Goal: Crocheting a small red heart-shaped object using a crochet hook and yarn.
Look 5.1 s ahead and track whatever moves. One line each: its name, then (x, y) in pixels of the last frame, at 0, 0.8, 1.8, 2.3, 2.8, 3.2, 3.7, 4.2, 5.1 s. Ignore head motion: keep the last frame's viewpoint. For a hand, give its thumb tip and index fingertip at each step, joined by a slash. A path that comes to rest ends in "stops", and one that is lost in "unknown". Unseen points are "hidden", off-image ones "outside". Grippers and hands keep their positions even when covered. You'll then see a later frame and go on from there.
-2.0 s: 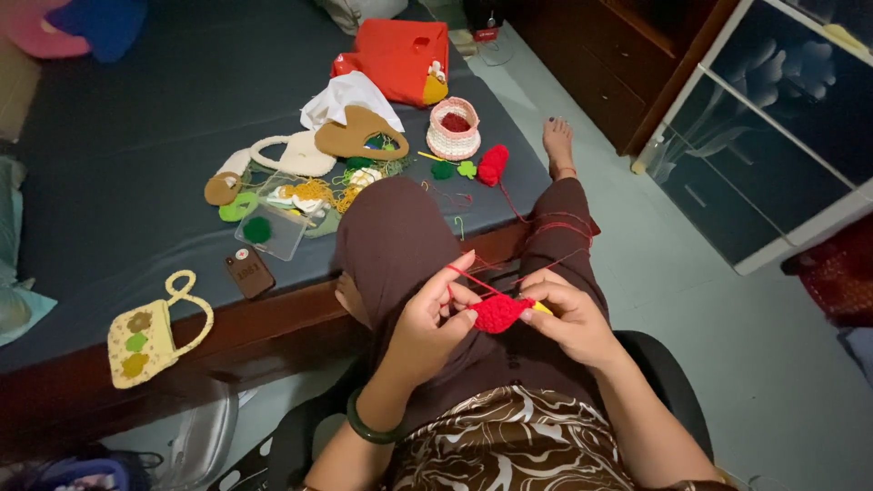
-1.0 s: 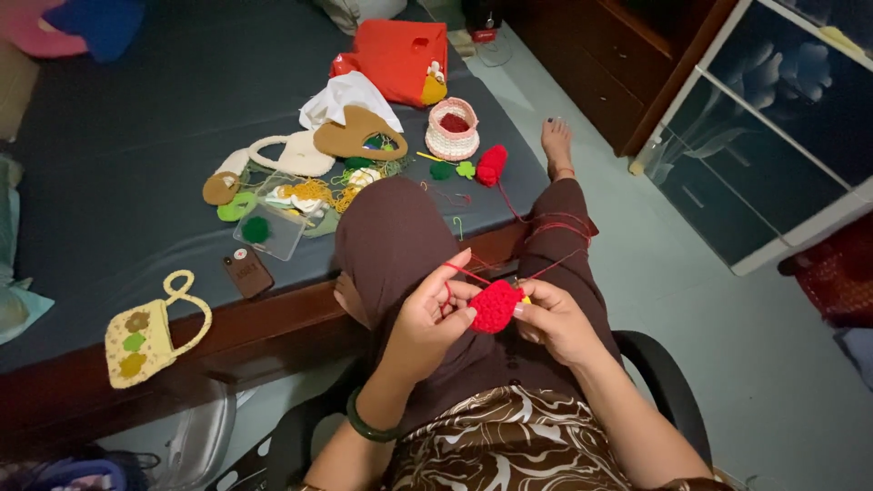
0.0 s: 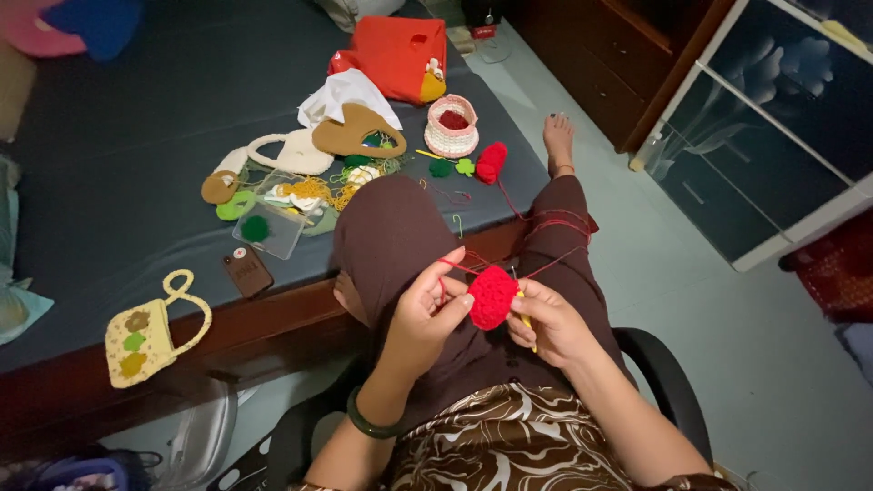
red crocheted heart piece: (492, 297) (488, 294) (500, 285) (498, 283) (494, 285) (492, 287) (493, 287) (497, 284) (492, 372)
yellow-handled crochet hook: (524, 312) (523, 319) (540, 317) (537, 315) (530, 304) (528, 310) (529, 309) (534, 298) (545, 353)
left hand: (468, 301)/(462, 252) (474, 300)/(463, 255) (480, 297)/(473, 253) (493, 306)/(478, 254) (495, 313)/(475, 256) (497, 313)/(477, 254) (498, 314)/(477, 254) (499, 316)/(476, 253) (437, 326)/(494, 372)
right hand: (511, 303)/(506, 294) (511, 300)/(498, 293) (528, 300)/(520, 290) (523, 301)/(520, 297) (515, 316)/(510, 304) (507, 325)/(510, 312) (507, 318)/(513, 313) (522, 303)/(520, 299) (524, 372)/(523, 374)

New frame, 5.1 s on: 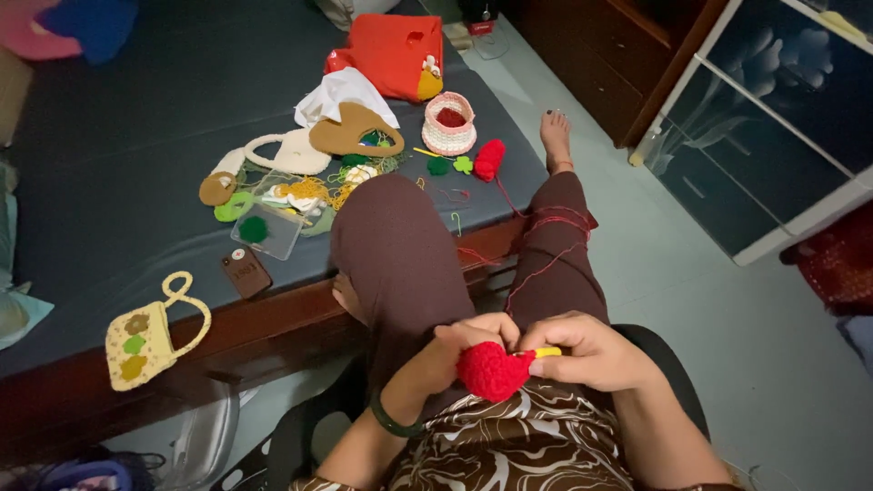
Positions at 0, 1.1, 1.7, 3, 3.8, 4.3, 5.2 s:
red crocheted heart piece: (492, 371) (496, 303) (475, 326) (469, 339) (476, 338) (481, 342) (495, 304)
yellow-handled crochet hook: (546, 352) (514, 310) (518, 307) (522, 322) (518, 315) (527, 325) (513, 312)
left hand: (437, 325)/(495, 371) (499, 314)/(503, 284) (485, 317)/(476, 272) (477, 332)/(489, 293) (487, 332)/(493, 295) (489, 339)/(500, 304) (497, 312)/(491, 275)
right hand: (524, 370)/(524, 373) (518, 314)/(503, 295) (514, 312)/(506, 299) (523, 325)/(513, 321) (525, 321)/(517, 316) (536, 327)/(522, 328) (519, 314)/(499, 284)

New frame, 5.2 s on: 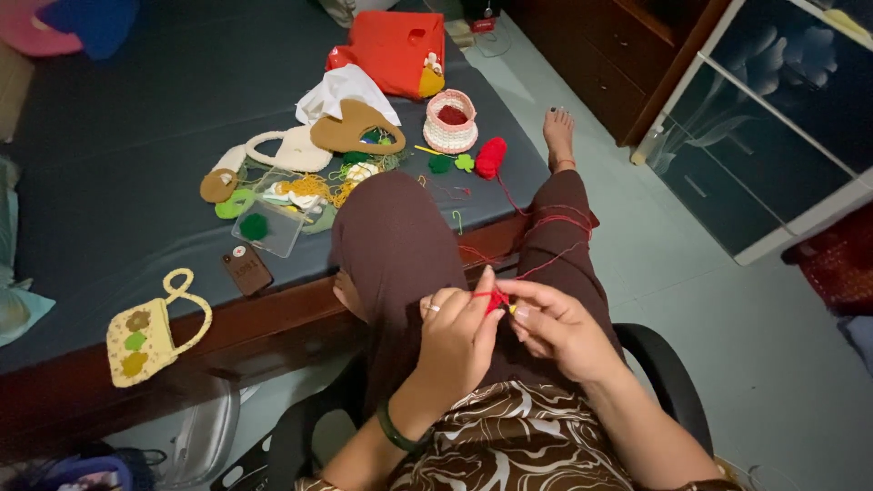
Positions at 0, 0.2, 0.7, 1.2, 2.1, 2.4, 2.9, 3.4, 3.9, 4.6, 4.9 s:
red crocheted heart piece: (496, 301) (485, 315) (481, 347) (475, 328) (468, 319) (481, 331) (476, 323) (480, 329) (478, 330) (470, 341) (483, 334)
yellow-handled crochet hook: (514, 310) (515, 311) (503, 332) (533, 322) (529, 314) (524, 326) (509, 324) (513, 312) (512, 311) (519, 322) (521, 320)
left hand: (498, 310)/(493, 272) (492, 324)/(492, 285) (482, 340)/(485, 341) (484, 335)/(482, 330) (479, 324)/(482, 316) (494, 343)/(490, 336) (496, 333)/(497, 306) (486, 321)/(480, 270) (485, 327)/(482, 275) (477, 336)/(488, 293) (492, 339)/(498, 295)
right hand: (521, 312)/(501, 282) (522, 312)/(500, 289) (540, 332)/(504, 334) (536, 335)/(507, 326) (535, 321)/(498, 309) (526, 330)/(494, 309) (515, 329)/(490, 320) (510, 319)/(504, 304) (517, 315)/(511, 311) (526, 325)/(517, 325) (524, 324)/(504, 309)

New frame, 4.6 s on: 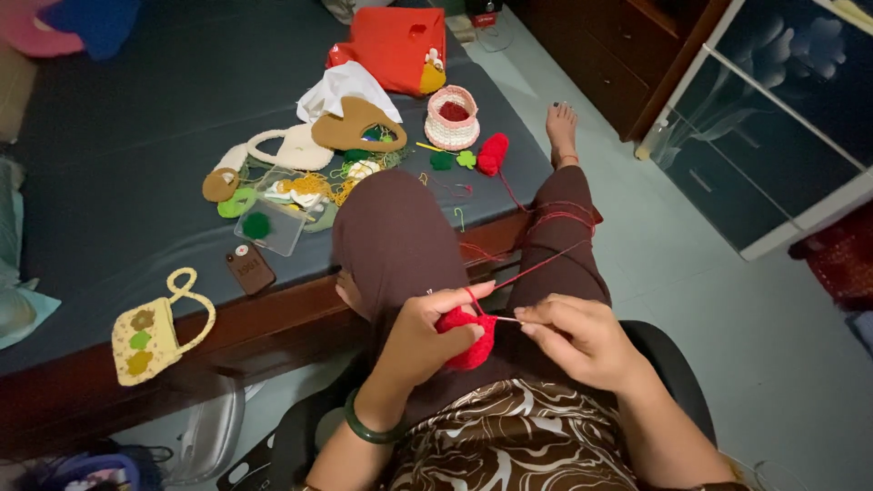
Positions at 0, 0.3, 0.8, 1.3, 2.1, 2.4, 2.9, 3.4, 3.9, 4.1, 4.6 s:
red crocheted heart piece: (471, 340) (484, 333) (482, 335) (480, 323) (465, 328) (466, 346) (476, 351) (481, 319) (473, 334) (470, 338) (461, 355)
yellow-handled crochet hook: (520, 321) (522, 319) (518, 322) (509, 303) (507, 307) (508, 324) (519, 333) (508, 311) (504, 305) (507, 307) (507, 329)
left hand: (478, 335)/(488, 291) (493, 338)/(498, 293) (495, 330)/(501, 292) (491, 319)/(479, 271) (479, 322)/(478, 272) (475, 336)/(492, 291) (482, 347)/(504, 307) (496, 312)/(486, 268) (482, 328)/(486, 277) (475, 333)/(488, 286) (469, 349)/(499, 310)
right hand: (526, 323)/(518, 323) (525, 323)/(505, 308) (521, 325)/(497, 313) (507, 316)/(503, 298) (525, 315)/(509, 308) (528, 323)/(515, 327) (529, 335)/(503, 323) (515, 312)/(501, 290) (531, 310)/(514, 306) (534, 313)/(515, 308) (527, 332)/(511, 329)

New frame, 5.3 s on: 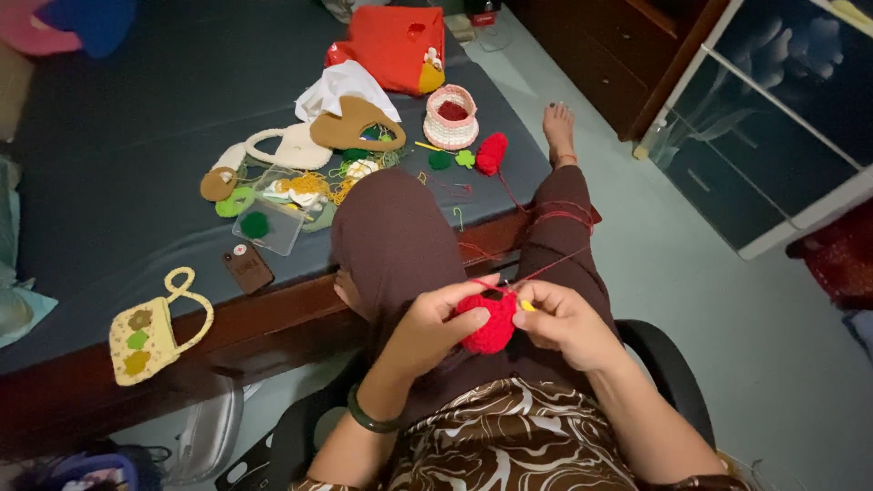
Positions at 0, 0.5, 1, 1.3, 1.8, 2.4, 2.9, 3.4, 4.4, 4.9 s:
left hand: (491, 312)/(499, 282) (476, 310)/(490, 284) (479, 304)/(487, 276) (475, 303)/(485, 268) (480, 312)/(492, 269) (484, 324)/(501, 283) (473, 299)/(487, 271) (472, 299)/(483, 265) (471, 300)/(481, 268) (488, 325)/(490, 266)
right hand: (513, 316)/(523, 318) (515, 323)/(514, 296) (516, 320)/(514, 298) (513, 315)/(503, 300) (513, 319)/(516, 317) (520, 324)/(518, 324) (522, 324)/(515, 313) (520, 320)/(511, 306) (514, 322)/(508, 309) (514, 325)/(507, 312)

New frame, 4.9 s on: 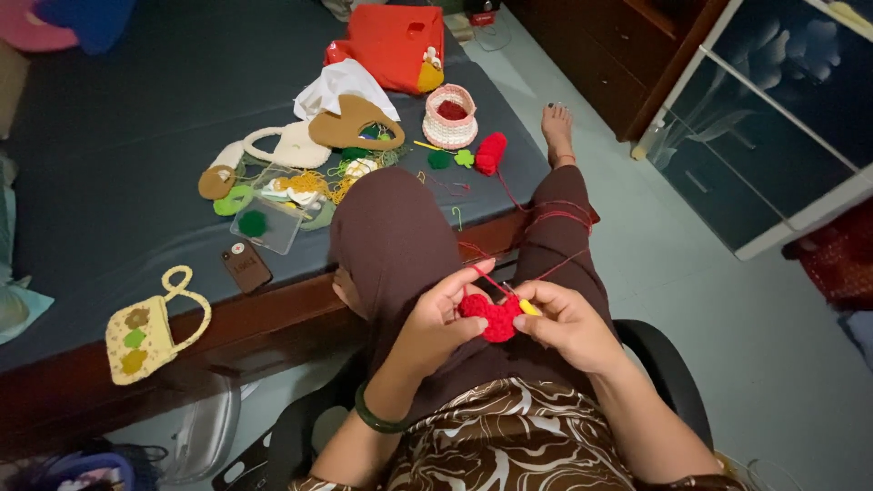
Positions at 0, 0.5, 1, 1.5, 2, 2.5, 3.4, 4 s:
left hand: (488, 324)/(490, 265) (488, 325)/(489, 267) (494, 334)/(500, 273) (495, 337)/(503, 277) (491, 337)/(503, 271) (489, 336)/(501, 270) stops

